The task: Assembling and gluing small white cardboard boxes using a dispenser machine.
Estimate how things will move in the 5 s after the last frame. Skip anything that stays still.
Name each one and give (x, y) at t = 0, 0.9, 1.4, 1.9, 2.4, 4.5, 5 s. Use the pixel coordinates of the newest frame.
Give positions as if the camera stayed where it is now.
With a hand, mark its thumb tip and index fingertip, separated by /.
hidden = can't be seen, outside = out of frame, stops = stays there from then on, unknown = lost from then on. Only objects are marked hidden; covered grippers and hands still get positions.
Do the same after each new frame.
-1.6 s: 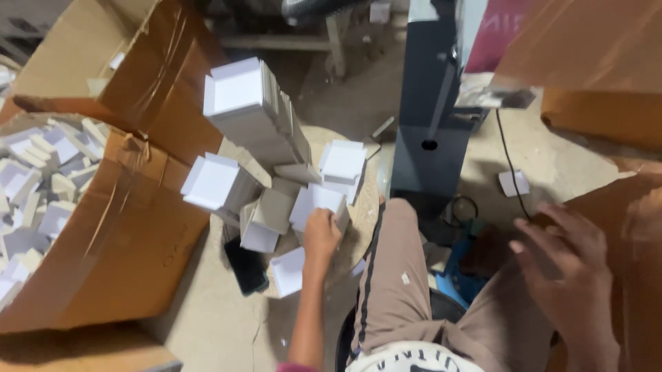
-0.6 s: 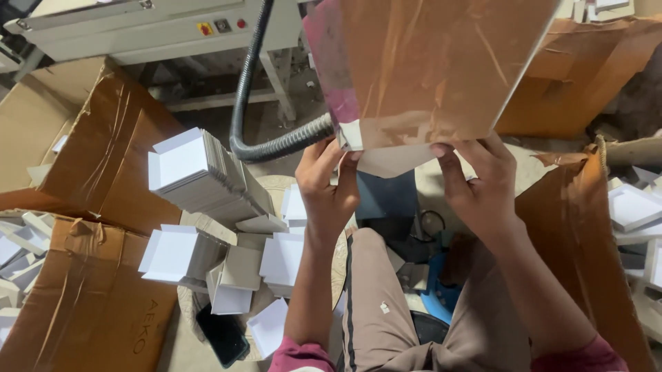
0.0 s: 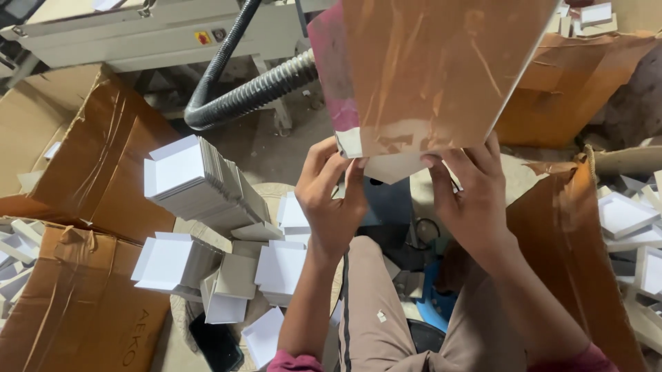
small white cardboard box: (395, 157) (393, 150) (399, 176) (409, 215) (407, 192) hidden (387, 254)
left hand: (360, 154)/(359, 146) (350, 156)/(352, 136) (357, 190)/(373, 179) (371, 234)/(397, 225) (350, 217)/(375, 193) (403, 264)/(397, 237) (396, 265)/(389, 247)
right hand: (430, 161)/(429, 154) (434, 157)/(434, 132) (447, 187)/(441, 157) (455, 230)/(449, 220) (580, 212)/(609, 200) unknown

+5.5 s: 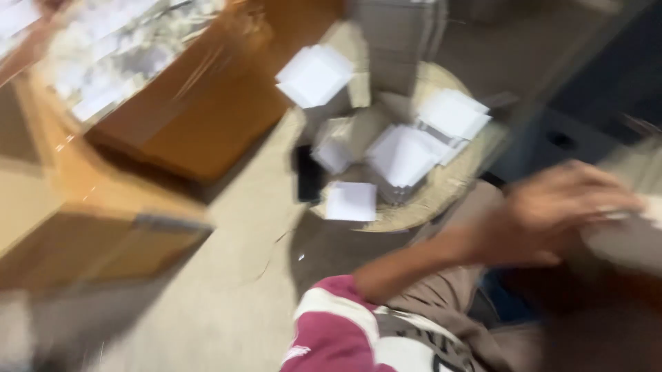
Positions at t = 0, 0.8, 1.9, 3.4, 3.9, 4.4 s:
small white cardboard box: (626, 236) hidden outside hidden hidden hidden
small white cardboard box: (403, 156) (403, 156) (403, 156) (403, 156) (403, 156) (402, 181)
left hand: (582, 227)/(620, 200) outside outside unknown
right hand: (630, 208)/(655, 186) outside outside unknown

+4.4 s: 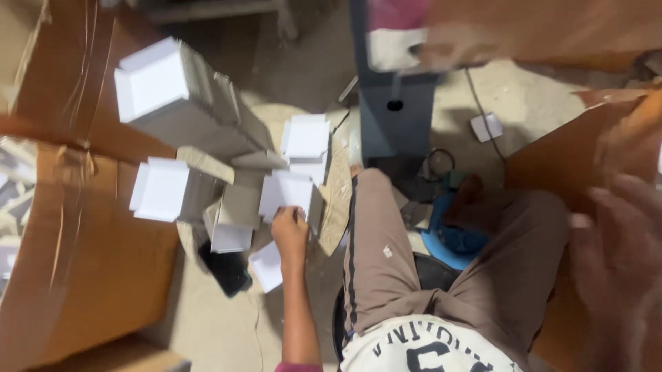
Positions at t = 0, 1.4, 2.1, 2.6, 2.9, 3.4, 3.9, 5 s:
small white cardboard box: (287, 196) (459, 98) (459, 98) (481, 125) (452, 103) (452, 112) (446, 92) (445, 102)
left hand: (299, 211)/(300, 207) (405, 86)/(413, 67) (401, 95)/(407, 68) (415, 128)/(445, 108) (388, 99)/(393, 74) (428, 133)/(448, 121) (389, 88)/(393, 58) (392, 98)/(390, 75)

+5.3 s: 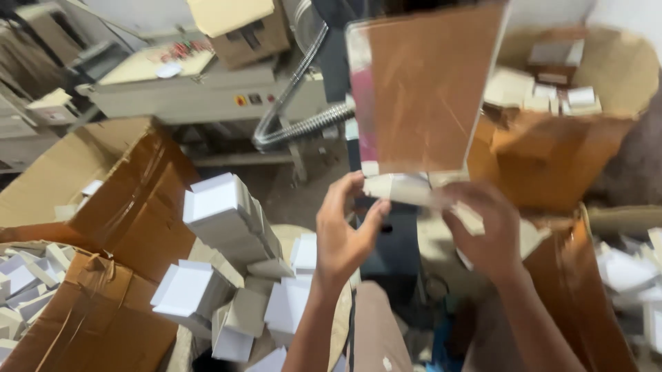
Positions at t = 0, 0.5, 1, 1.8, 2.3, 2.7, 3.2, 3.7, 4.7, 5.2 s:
small white cardboard box: (401, 190) (417, 306) outside outside (555, 362) (648, 343) stops
small white cardboard box: (288, 304) (288, 304) (288, 304) (288, 304) (288, 304) (302, 277) (364, 268) (449, 203) (425, 181) (447, 183)
left hand: (381, 205)/(360, 175) (392, 347)/(372, 267) outside/(405, 327) outside/(416, 332) (354, 264)/(340, 250) (320, 273)/(319, 273) (339, 257)/(339, 253) (395, 170)/(390, 154) (379, 161)/(388, 143) (398, 171)/(416, 158)
right hand: (443, 213)/(442, 193) (452, 352)/(447, 327) outside/(495, 325) outside/(503, 330) unknown

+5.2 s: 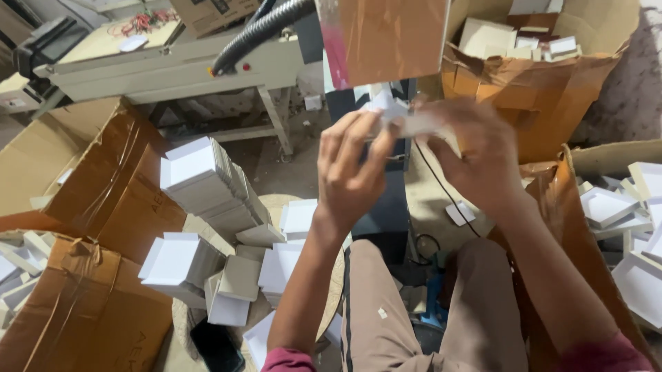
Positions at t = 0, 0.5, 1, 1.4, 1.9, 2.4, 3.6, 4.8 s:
small white cardboard box: (405, 120) (378, 125) (385, 124) (375, 130) (374, 126) (383, 131) hidden hidden
small white cardboard box: (278, 267) (278, 267) (278, 267) (278, 267) (278, 267) (278, 267) (304, 244) (397, 147)
left hand: (371, 131)/(388, 113) (348, 124)/(349, 102) (351, 129)/(355, 110) (346, 126)/(347, 107) (346, 126)/(346, 106) (358, 138)/(335, 109) (315, 261)/(314, 259) (354, 161)/(368, 138)
right hand: (426, 130)/(426, 98) (409, 126)/(405, 98) (416, 128)/(417, 93) (405, 132)/(402, 97) (407, 126)/(410, 91) (409, 141)/(414, 114) (508, 244)/(523, 210) (435, 146)/(430, 121)

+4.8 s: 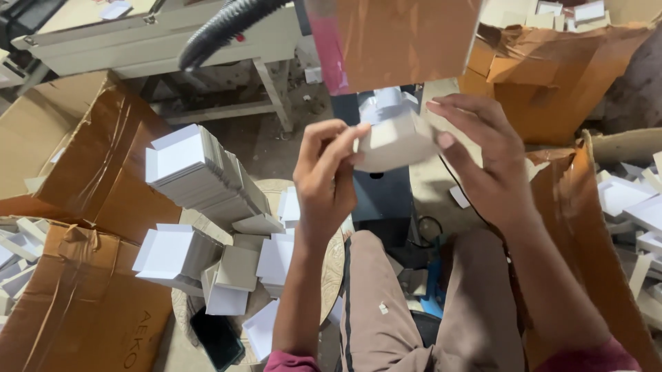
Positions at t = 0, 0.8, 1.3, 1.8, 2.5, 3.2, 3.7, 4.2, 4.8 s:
small white cardboard box: (395, 139) (363, 196) (369, 196) (393, 205) (379, 98) (387, 115) (377, 104) (373, 95) (371, 86)
left hand: (348, 150)/(363, 126) (366, 181)/(370, 162) (378, 182)/(379, 163) (382, 195)/(389, 175) (340, 107)/(338, 84) (365, 119)/(377, 99) (349, 103)/(345, 81) (342, 99)/(345, 70) (348, 104)/(353, 84)

